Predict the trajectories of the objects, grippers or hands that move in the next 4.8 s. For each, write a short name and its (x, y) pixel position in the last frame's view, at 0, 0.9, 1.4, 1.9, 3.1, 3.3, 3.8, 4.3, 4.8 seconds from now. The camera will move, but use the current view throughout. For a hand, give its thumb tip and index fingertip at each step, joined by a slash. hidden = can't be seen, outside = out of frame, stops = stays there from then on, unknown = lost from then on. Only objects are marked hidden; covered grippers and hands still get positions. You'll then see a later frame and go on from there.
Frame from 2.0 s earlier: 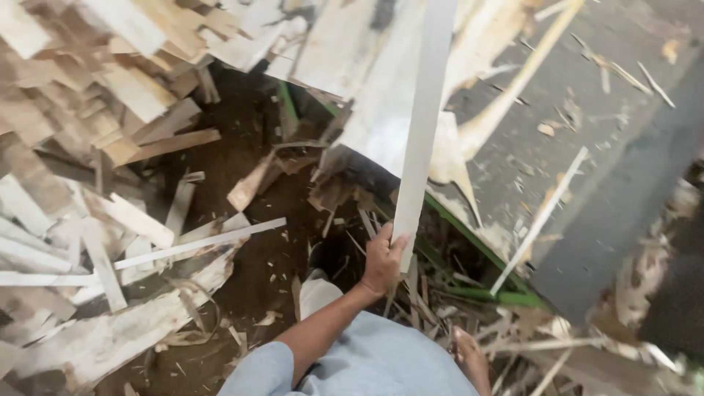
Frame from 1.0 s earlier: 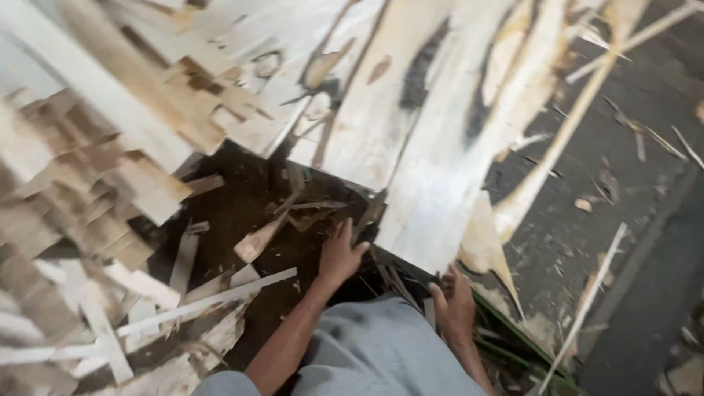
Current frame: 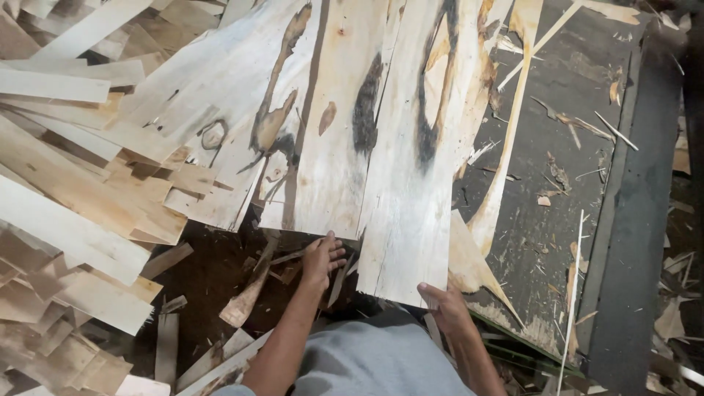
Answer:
wide veneer sheet with dark oval hole: (416, 154) (411, 149) (473, 147) (549, 192) (664, 286) outside outside outside outside
left hand: (333, 234)/(338, 238) (391, 210)/(389, 201) (450, 237)/(454, 211) (449, 279)/(435, 244) (476, 332)/(471, 316) (501, 362)/(494, 343) outside/(525, 382) outside outside
right hand: (421, 287)/(427, 272) (420, 304)/(448, 287) (402, 336)/(428, 287) (480, 319)/(476, 307) (541, 347)/(533, 335) (564, 375)/(551, 360) outside outside outside

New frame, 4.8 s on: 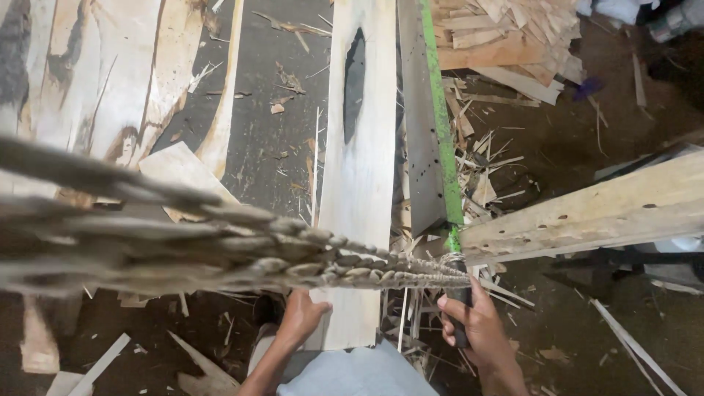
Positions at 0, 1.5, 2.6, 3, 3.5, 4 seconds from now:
wide veneer sheet with dark oval hole: (359, 154) (359, 132) (364, 133) (352, 162) (349, 175) (342, 160)
green cutter blade lever with black handle: (440, 126) (426, 132) (484, 139) (502, 162) (515, 163) (515, 163)
left hand: (328, 305)/(316, 303) (329, 243)/(327, 225) (324, 255)/(318, 241) (310, 292)/(306, 279) (300, 305)/(296, 292) (297, 288)/(293, 275)
right hand: (440, 303)/(445, 280) (439, 301)/(447, 273) (420, 301)/(431, 282) (436, 298)/(438, 284) (387, 261)/(390, 238) (387, 312)/(389, 316)

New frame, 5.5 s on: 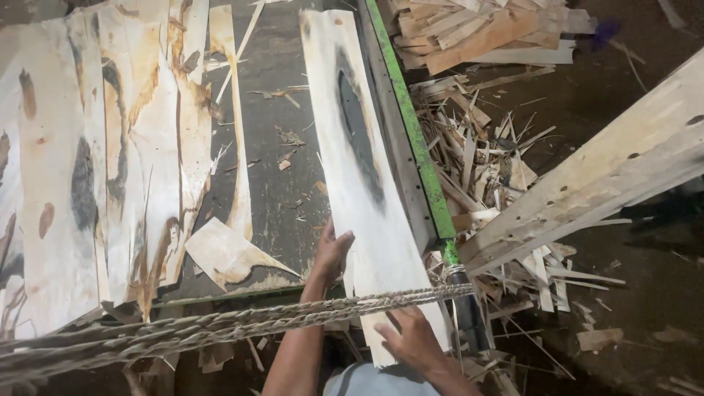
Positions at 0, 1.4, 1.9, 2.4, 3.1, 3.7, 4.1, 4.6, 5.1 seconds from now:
wide veneer sheet with dark oval hole: (365, 187) (382, 203) (380, 201) (376, 202) stops
green cutter blade lever with black handle: (412, 143) (403, 148) (398, 151) (392, 150) (388, 152) (379, 151) (382, 154) stops
left hand: (352, 234)/(346, 210) (370, 254)/(354, 234) (373, 258)/(355, 235) (374, 258)/(355, 235) (377, 252)/(359, 231) (374, 250)/(358, 230) (376, 253)/(360, 233) (378, 249)/(361, 231) (380, 248)/(362, 229)
right hand: (375, 338)/(382, 319) (439, 320)/(444, 290) (434, 326)/(442, 294) (431, 325)/(441, 291) (434, 324)/(441, 291) (426, 319)/(433, 287) stops

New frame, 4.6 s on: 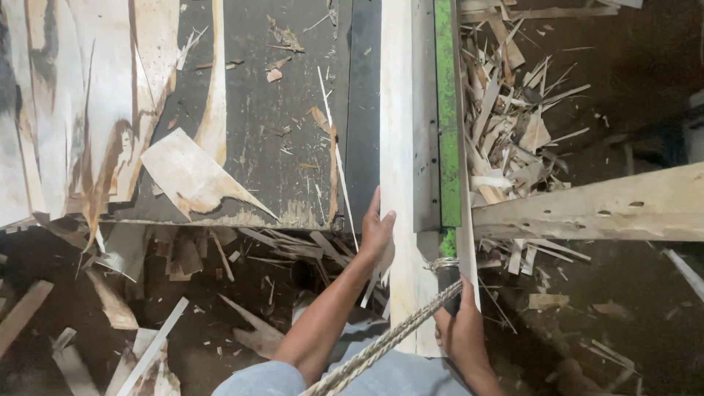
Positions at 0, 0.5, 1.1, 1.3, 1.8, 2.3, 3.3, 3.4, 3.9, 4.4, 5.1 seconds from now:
wide veneer sheet with dark oval hole: (398, 160) (403, 156) (403, 140) (404, 137) (405, 137) (402, 139) (444, 122) (442, 126) (432, 126) (456, 175) (516, 56)
green cutter blade lever with black handle: (445, 121) (449, 124) (450, 128) (450, 125) (449, 134) (447, 134) (455, 103) stops
left hand: (394, 214)/(379, 188) (396, 214)/(382, 187) (399, 188)/(382, 158) (396, 188)/(381, 154) (394, 188)/(386, 155) (391, 190)/(386, 155) (405, 223)/(389, 180) (404, 222)/(388, 183) (401, 224)/(384, 184) (405, 218)/(380, 182) (449, 208)/(425, 159)
right hand: (433, 305)/(452, 276) (433, 307)/(451, 279) (431, 308)/(453, 281) (429, 304)/(451, 280) (438, 309)/(454, 285) (429, 304)/(440, 286) (443, 296)/(444, 281) (439, 294)/(442, 280) (424, 280)/(431, 268) (462, 288)/(464, 276) (562, 246)/(578, 212)

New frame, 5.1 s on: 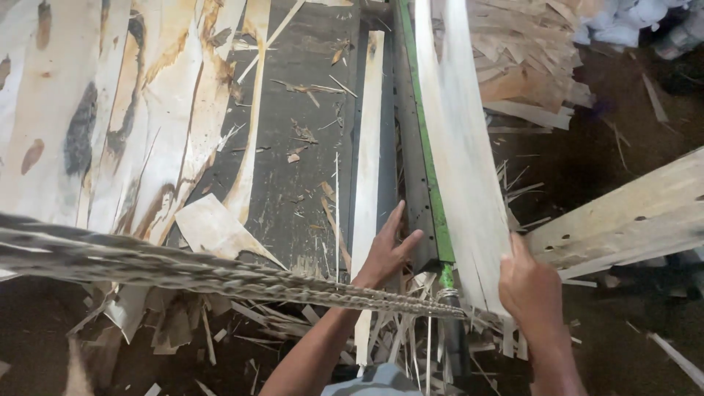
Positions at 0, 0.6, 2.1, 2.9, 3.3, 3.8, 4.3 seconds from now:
wide veneer sheet with dark oval hole: (460, 137) (283, 130) (262, 152) stops
narrow veneer strip with dark-stained end: (368, 181) (368, 181) (327, 193) (235, 206) (249, 205) (222, 216) (226, 245)
green cutter blade lever with black handle: (424, 160) (424, 160) (424, 160) (417, 180) (435, 180) (411, 194) (405, 139)
left hand: (419, 234)/(399, 202) (271, 233)/(259, 218) (337, 201)/(337, 203) (307, 207)/(304, 206) (316, 206)/(315, 207) (312, 216)/(310, 215) (306, 281)/(306, 277)
right hand: (509, 258)/(516, 232) (390, 210)/(382, 195) (397, 343)/(394, 345) (416, 320)/(432, 288) (437, 312)/(460, 280) (410, 333)/(421, 313) (412, 331)/(413, 319)

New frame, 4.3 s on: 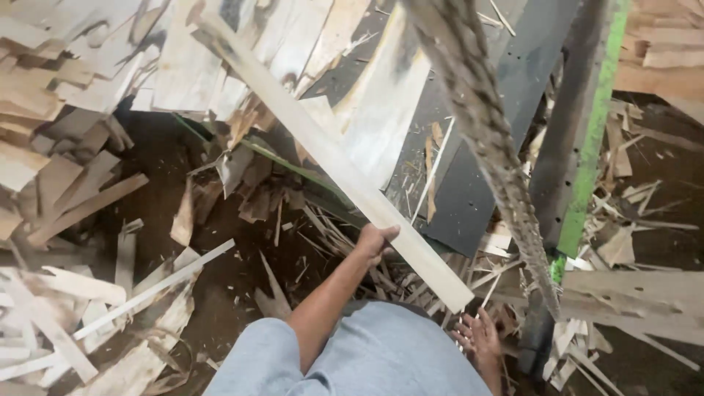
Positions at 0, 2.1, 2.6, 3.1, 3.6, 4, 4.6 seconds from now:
wide veneer sheet with dark oval hole: (391, 82) (391, 82) (391, 82) (391, 82) (391, 82) (391, 82) (427, 58)
narrow veneer strip with dark-stained end: (330, 160) (282, 213) (223, 208) (200, 190) hidden hidden hidden
left hand: (397, 228)/(396, 224) (195, 141)/(178, 134) (149, 158)/(140, 156) (148, 174)/(150, 170) (234, 209)/(245, 208) (330, 196)/(336, 198) (373, 162)/(373, 161)

